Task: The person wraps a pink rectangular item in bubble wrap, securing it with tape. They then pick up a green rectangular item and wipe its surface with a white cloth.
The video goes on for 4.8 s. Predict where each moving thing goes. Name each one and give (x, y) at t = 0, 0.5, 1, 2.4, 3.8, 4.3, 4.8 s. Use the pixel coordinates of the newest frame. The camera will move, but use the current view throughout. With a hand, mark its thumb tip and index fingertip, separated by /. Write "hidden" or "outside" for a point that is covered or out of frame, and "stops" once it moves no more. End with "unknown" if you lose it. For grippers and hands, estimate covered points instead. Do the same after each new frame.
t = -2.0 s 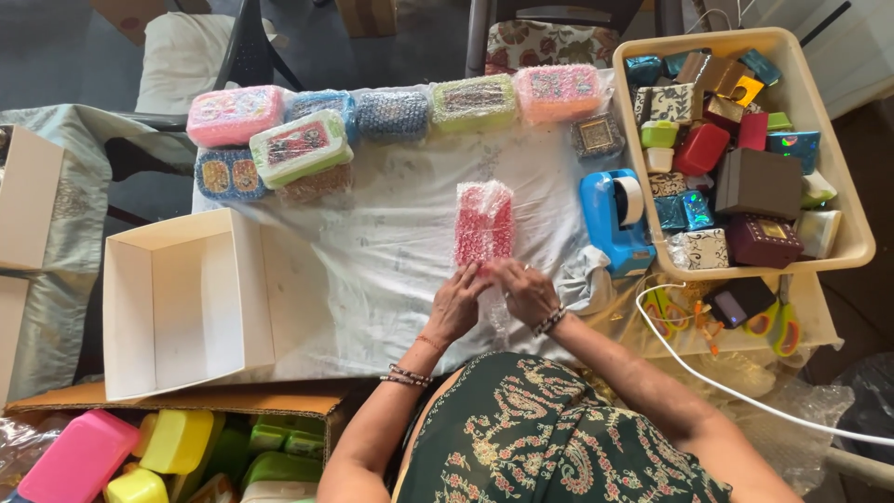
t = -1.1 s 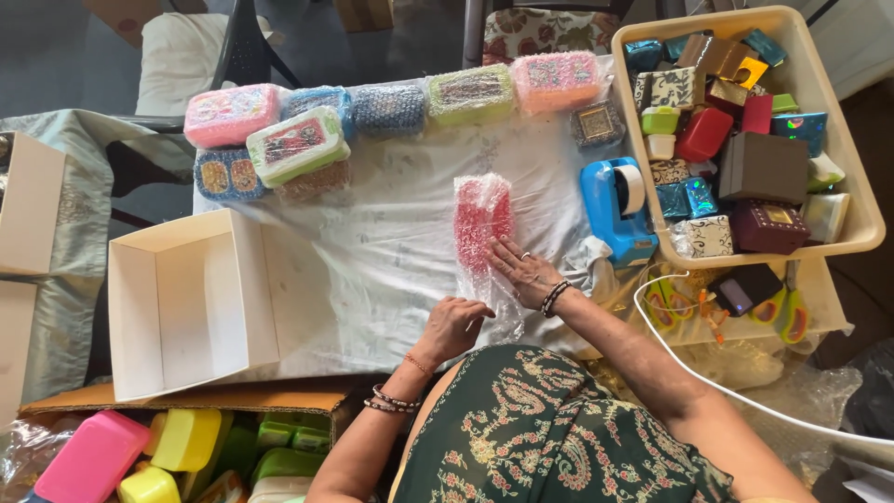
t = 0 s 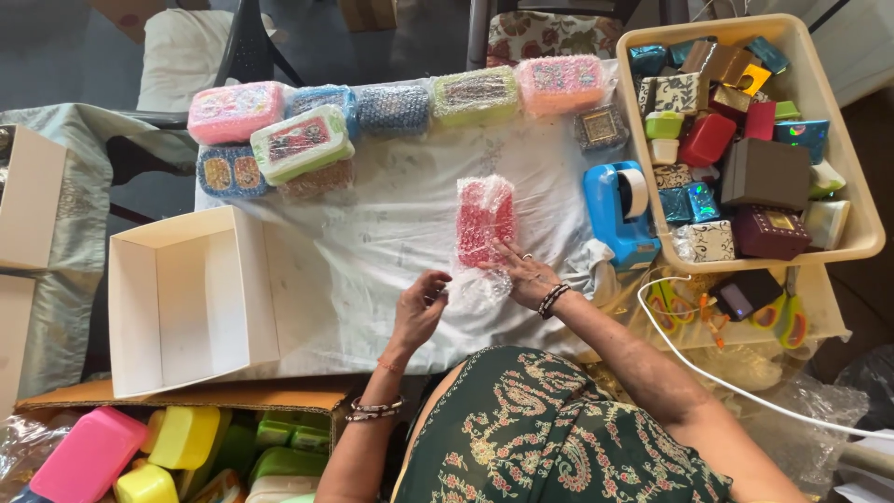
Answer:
left hand: (446, 292)/(447, 278) (452, 306)/(455, 290) (478, 324)/(478, 310) (456, 314)/(454, 315) (489, 337)/(486, 328) (477, 310)/(474, 303) (486, 336)/(489, 304)
right hand: (510, 279)/(479, 263) (507, 276)/(481, 258) (491, 294)/(486, 258) (494, 328)/(482, 309) (497, 260)/(476, 240) (491, 251)/(474, 226) (493, 257)/(473, 225)

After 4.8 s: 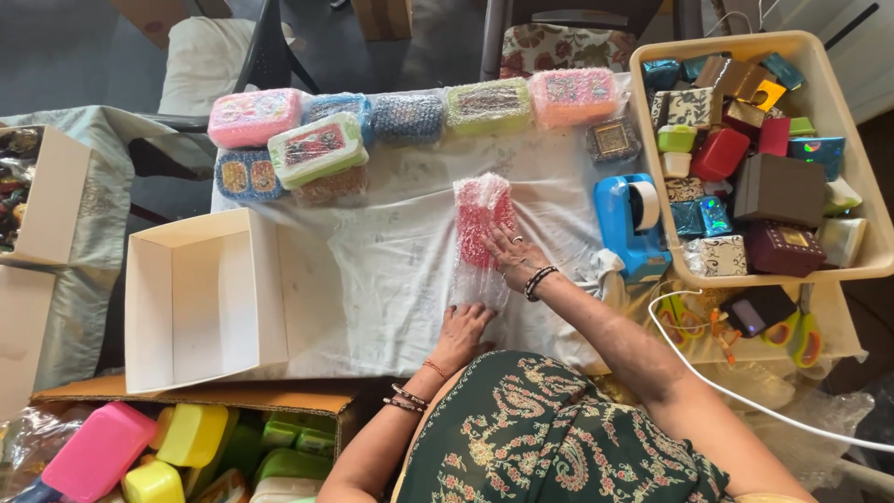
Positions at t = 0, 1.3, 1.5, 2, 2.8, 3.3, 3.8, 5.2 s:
pink box in bubble wrap: (483, 226) (487, 236) (487, 237) (488, 238) (479, 240) (479, 239) (479, 242) (483, 248)
left hand: (492, 345)/(495, 313) (484, 297)/(498, 263) (480, 293)/(487, 271) (479, 310)/(473, 312) (498, 334)/(495, 329) (477, 327)/(489, 311) (476, 312)/(474, 284) (483, 271)/(481, 280)
right hand: (500, 266)/(481, 233) (502, 326)/(478, 306) (501, 337)/(477, 309) (513, 286)/(501, 273) (517, 288)/(498, 270) (505, 299)/(489, 292) (504, 286)/(507, 277) (489, 273)/(496, 239)

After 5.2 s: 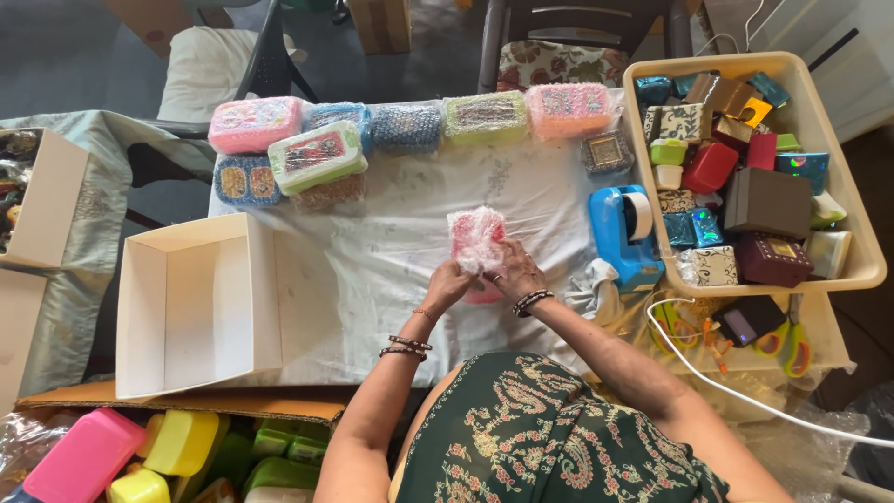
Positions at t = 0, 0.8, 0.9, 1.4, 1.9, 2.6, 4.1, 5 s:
pink box in bubble wrap: (479, 251) (479, 264) (481, 264) (479, 263) (481, 259) (485, 274) (497, 268) (496, 264)
left hand: (479, 275)/(478, 283) (471, 280)/(461, 268) (476, 276)/(468, 266) (480, 262)/(469, 268) (483, 256)/(438, 228) (481, 267)/(456, 242) (490, 285)/(473, 262) (488, 283)/(472, 259)
right hand: (485, 276)/(492, 243) (493, 275)/(500, 268) (496, 275)/(498, 255) (487, 258)/(485, 258) (488, 254)/(511, 232) (487, 283)/(505, 242) (512, 262)/(530, 235) (485, 349)/(462, 323)

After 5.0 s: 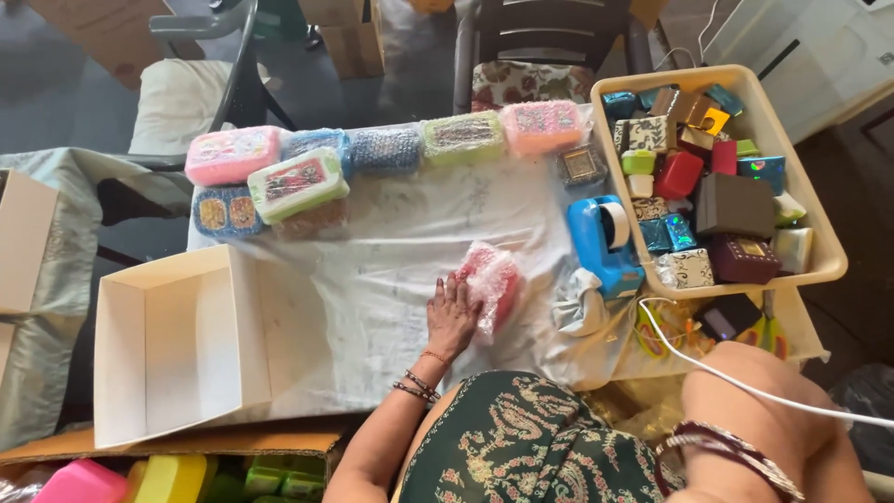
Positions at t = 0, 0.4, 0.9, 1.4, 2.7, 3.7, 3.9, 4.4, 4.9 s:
right hand: (495, 371)/(472, 346) (471, 289)/(454, 263) (476, 286)/(466, 260) (478, 277)/(467, 259) (488, 285)/(488, 261) (477, 284)/(475, 276) (497, 284)/(496, 267) (613, 252)/(623, 252) (636, 244)/(635, 250)

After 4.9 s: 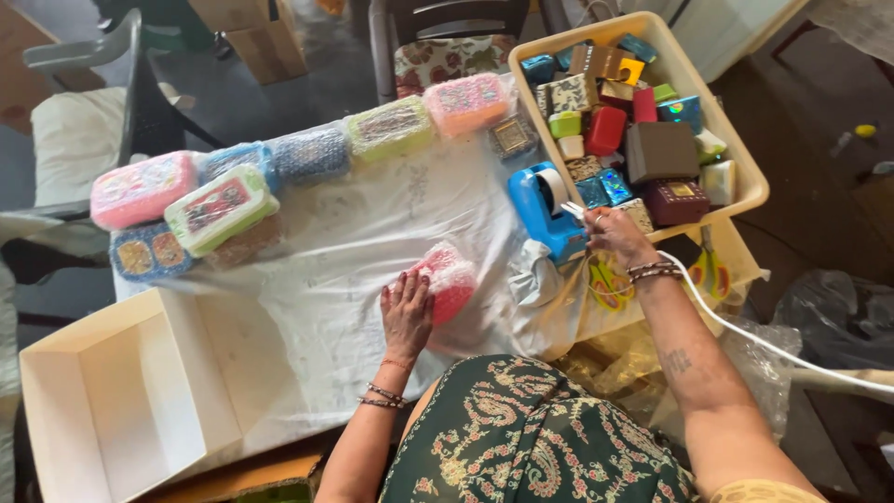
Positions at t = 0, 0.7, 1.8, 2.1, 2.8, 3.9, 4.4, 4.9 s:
strip of clear tape: (574, 211) (597, 271) (424, 273) (427, 273) (429, 252) (425, 279) (415, 280) (416, 277)
left hand: (431, 296)/(424, 277) (431, 297)/(424, 276) (432, 302)/(424, 281) (431, 303)/(422, 282) (433, 302)/(424, 284) (433, 306)/(423, 292) (412, 290)/(409, 280) (407, 278)/(404, 279)
right hand: (587, 212)/(587, 218) (587, 272)/(586, 274) (422, 274)/(430, 279) (426, 272)/(432, 276) (424, 242)/(429, 245) (425, 279)/(429, 280) stops

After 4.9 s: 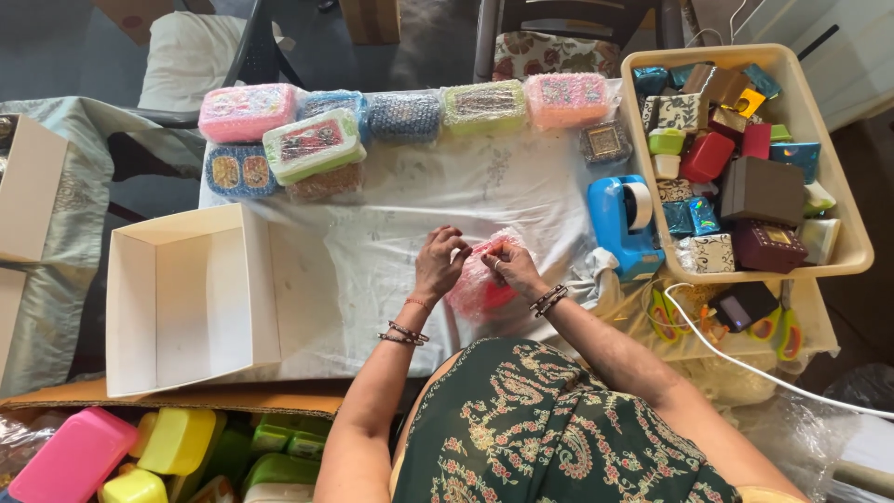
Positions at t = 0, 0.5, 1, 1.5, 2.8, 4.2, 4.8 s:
strip of clear tape: (475, 251) (472, 250) (475, 250) (473, 254) (477, 253) (489, 264) (492, 266)
left hand: (468, 250)/(465, 250) (461, 235)/(457, 242) (467, 238)/(467, 239) (460, 232)/(454, 241) (471, 239)/(473, 247) (487, 247)/(480, 247) (491, 272)/(488, 249)
right hand: (484, 255)/(486, 258) (482, 256)/(483, 258) (484, 255)/(485, 259) (485, 257)/(486, 259) (485, 258)/(488, 260) (495, 277)/(498, 275) (499, 274)/(503, 272)

